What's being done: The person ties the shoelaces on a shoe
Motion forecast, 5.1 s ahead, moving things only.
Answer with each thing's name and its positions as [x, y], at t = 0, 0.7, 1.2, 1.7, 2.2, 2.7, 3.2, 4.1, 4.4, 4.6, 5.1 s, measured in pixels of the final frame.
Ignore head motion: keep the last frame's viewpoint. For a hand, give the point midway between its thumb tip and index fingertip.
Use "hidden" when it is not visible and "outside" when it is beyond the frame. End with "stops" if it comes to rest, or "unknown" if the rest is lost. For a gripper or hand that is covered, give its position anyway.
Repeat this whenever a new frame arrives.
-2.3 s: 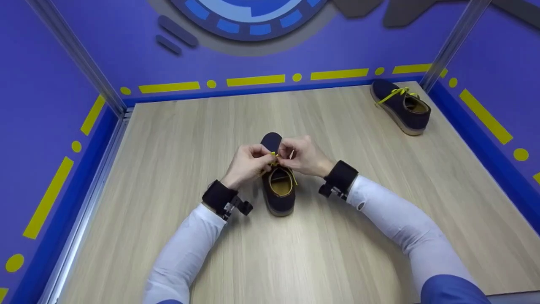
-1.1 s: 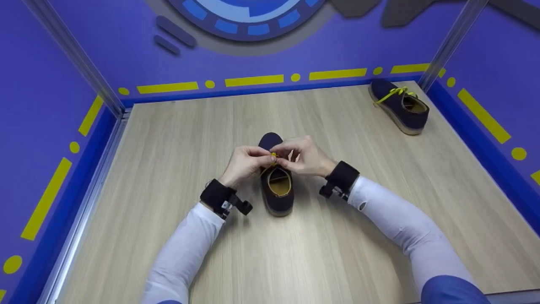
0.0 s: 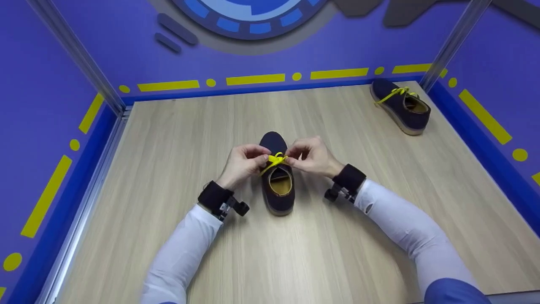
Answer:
left hand: [273, 159] [269, 163] [261, 165] [263, 162] [266, 162] [271, 161] [273, 163] [265, 164] [265, 162] [270, 168] [273, 174]
right hand: [289, 163] [298, 169] [304, 175] [299, 163] [291, 167] [304, 165] [300, 173] [300, 173] [297, 171] [291, 171] [288, 173]

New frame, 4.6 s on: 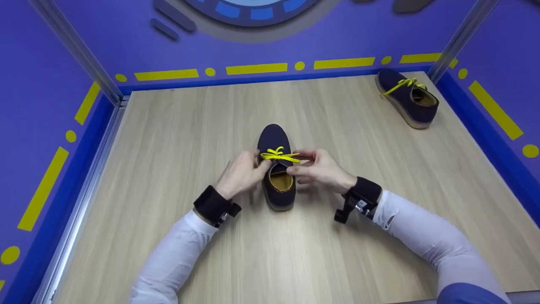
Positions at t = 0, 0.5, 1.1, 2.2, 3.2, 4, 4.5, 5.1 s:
dark navy shoe: [278, 167] [276, 164] [274, 147] [268, 122] stops
yellow shoelace: [278, 155] [277, 151] [273, 134] [268, 109] stops
left hand: [271, 163] [273, 168] [270, 149] [264, 126] [265, 123] [274, 130] [290, 143] [298, 154]
right hand: [293, 166] [289, 167] [286, 148] [279, 122] [282, 120] [320, 110] [362, 97] [410, 95]

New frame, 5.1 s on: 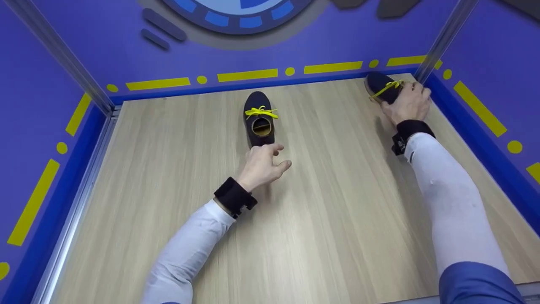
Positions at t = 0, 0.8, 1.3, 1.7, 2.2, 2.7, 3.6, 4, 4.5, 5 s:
dark navy shoe: [397, 99] [395, 97] [391, 99] [385, 101] [377, 106] [364, 110] [323, 129] [308, 140] [302, 147] [300, 156]
yellow shoelace: [391, 85] [391, 86] [389, 86] [385, 87] [376, 91] [364, 94] [320, 114] [305, 125] [299, 133] [298, 141]
left hand: [290, 158] [297, 156] [302, 156] [303, 154] [304, 152] [304, 149] [304, 144] [301, 139] [298, 144] [297, 155]
right hand: [397, 96] [411, 106] [401, 106] [392, 107] [382, 111] [369, 113] [328, 134] [313, 152] [309, 164] [312, 161]

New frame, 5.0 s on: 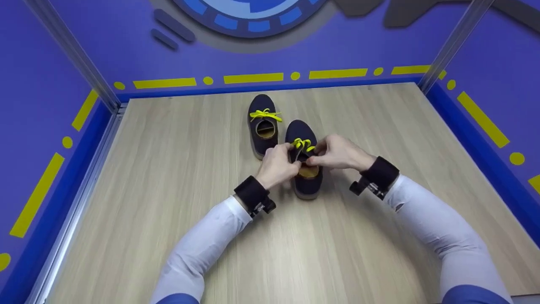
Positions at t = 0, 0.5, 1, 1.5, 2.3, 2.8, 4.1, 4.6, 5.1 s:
dark navy shoe: [304, 160] [305, 169] [304, 173] stops
yellow shoelace: [302, 144] [303, 154] [302, 157] [304, 156] [307, 147] [307, 150] [303, 148] stops
left hand: [300, 158] [300, 172] [302, 167] [301, 158] [306, 141] stops
right hand: [314, 165] [316, 160] [315, 164] [315, 159] [318, 139] [318, 139] [316, 141] [313, 159] [308, 153]

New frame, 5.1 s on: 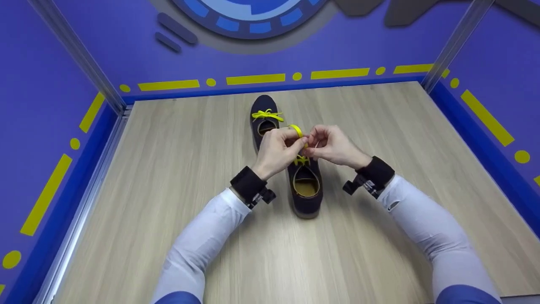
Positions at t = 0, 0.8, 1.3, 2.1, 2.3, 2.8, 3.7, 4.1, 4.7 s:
yellow shoelace: [303, 150] [304, 150] [304, 148] [304, 156] [303, 158] [303, 167] stops
left hand: [310, 144] [310, 146] [304, 141] [286, 154] [283, 157] [270, 173] [291, 170] [294, 178] [294, 179]
right hand: [309, 153] [303, 147] [313, 144] [336, 155] [341, 160] [351, 175] [327, 165] [321, 167] [323, 169]

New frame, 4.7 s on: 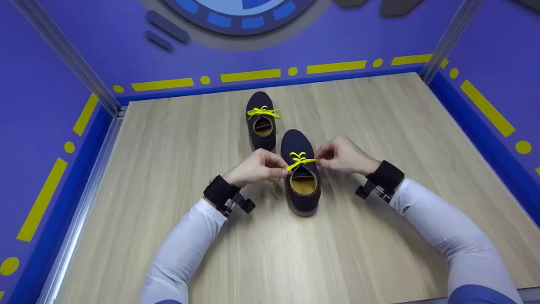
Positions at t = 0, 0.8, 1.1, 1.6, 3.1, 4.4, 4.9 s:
left hand: [291, 177] [304, 158] [302, 156] [304, 157] [304, 162] [299, 153] [299, 158]
right hand: [321, 166] [321, 167] [320, 165] [318, 151] [281, 148] [302, 157] [303, 157]

